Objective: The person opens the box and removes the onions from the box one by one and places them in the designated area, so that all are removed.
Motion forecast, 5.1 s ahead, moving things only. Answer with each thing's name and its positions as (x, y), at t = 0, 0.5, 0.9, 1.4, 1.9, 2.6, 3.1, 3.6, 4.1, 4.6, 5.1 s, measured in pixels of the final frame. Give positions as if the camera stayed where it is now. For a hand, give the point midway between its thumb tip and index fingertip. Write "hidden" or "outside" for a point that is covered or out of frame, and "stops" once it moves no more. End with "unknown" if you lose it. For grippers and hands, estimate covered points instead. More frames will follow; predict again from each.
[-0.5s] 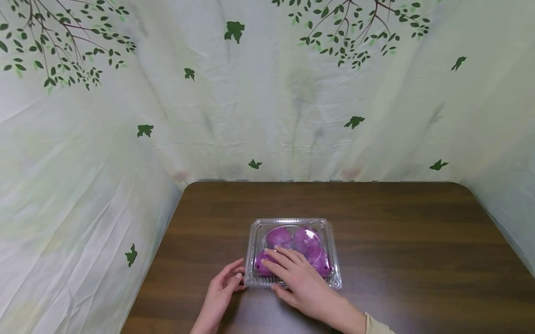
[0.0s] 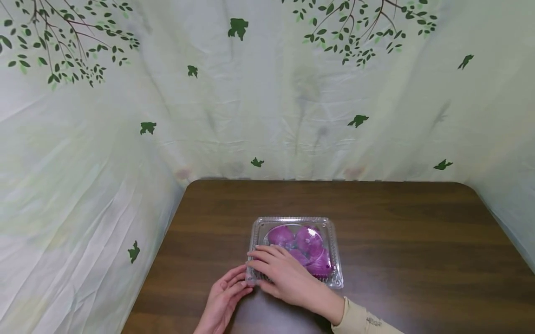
left hand: (240, 273) (239, 274) (239, 276) (239, 275) (239, 274) (240, 274) (240, 273) (242, 272) (243, 268) (253, 259) (258, 256)
right hand: (243, 273) (240, 278) (239, 279) (239, 282) (239, 280) (250, 268) (279, 267) (294, 263) (299, 263) (300, 265) (306, 264)

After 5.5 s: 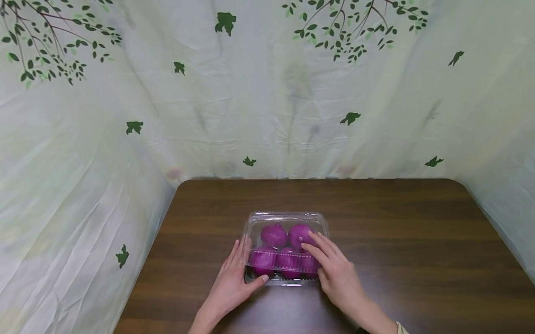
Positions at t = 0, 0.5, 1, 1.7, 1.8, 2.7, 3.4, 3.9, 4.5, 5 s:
clear plastic box lid: (285, 238) (284, 229) (281, 206) (283, 189) (283, 187) (284, 199) stops
right hand: (306, 256) (320, 242) (318, 211) (316, 198) (314, 200) (312, 213) (304, 236) (299, 262) (299, 263) (303, 252)

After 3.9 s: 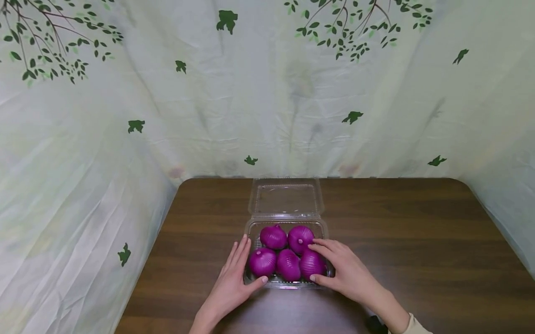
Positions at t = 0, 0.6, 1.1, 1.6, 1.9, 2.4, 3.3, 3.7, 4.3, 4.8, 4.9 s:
purple onion: (313, 264) (313, 264) (316, 252) (327, 243) (336, 240) (351, 235) stops
right hand: (301, 261) (300, 262) (304, 252) (315, 244) (325, 240) (340, 235) stops

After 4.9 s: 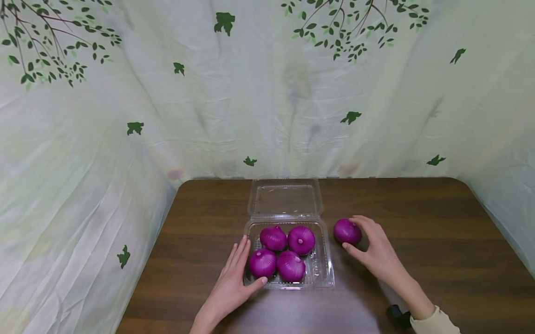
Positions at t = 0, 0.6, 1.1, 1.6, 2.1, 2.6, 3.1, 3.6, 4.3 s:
right hand: (338, 233) (318, 239) (300, 238) (290, 237) (288, 236) (283, 236) (284, 235) (285, 232) (288, 230)

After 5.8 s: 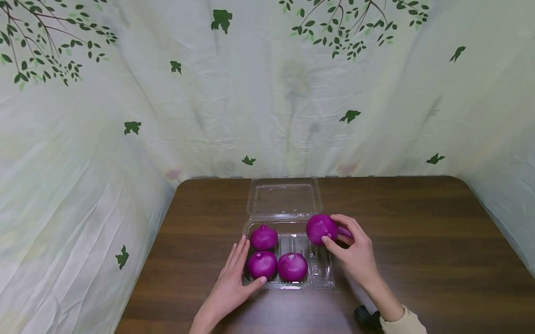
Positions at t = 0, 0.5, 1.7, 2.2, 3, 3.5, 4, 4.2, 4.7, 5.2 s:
purple onion: (321, 230) (334, 228) (367, 230) (377, 232) stops
right hand: (319, 227) (332, 225) (366, 225) (374, 227) (375, 223) (375, 223) (374, 226) (376, 226) (378, 225) (358, 231)

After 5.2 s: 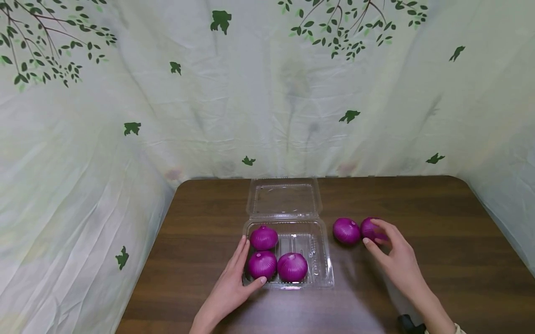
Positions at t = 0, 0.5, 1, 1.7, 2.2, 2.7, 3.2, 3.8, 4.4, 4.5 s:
purple onion: (293, 267) (293, 267) (293, 267) (293, 267) (293, 267) (291, 266) (291, 265) (292, 256) stops
right hand: (358, 230) (333, 240) (312, 248) (287, 259) (279, 259) (276, 261) (277, 262) (279, 254) stops

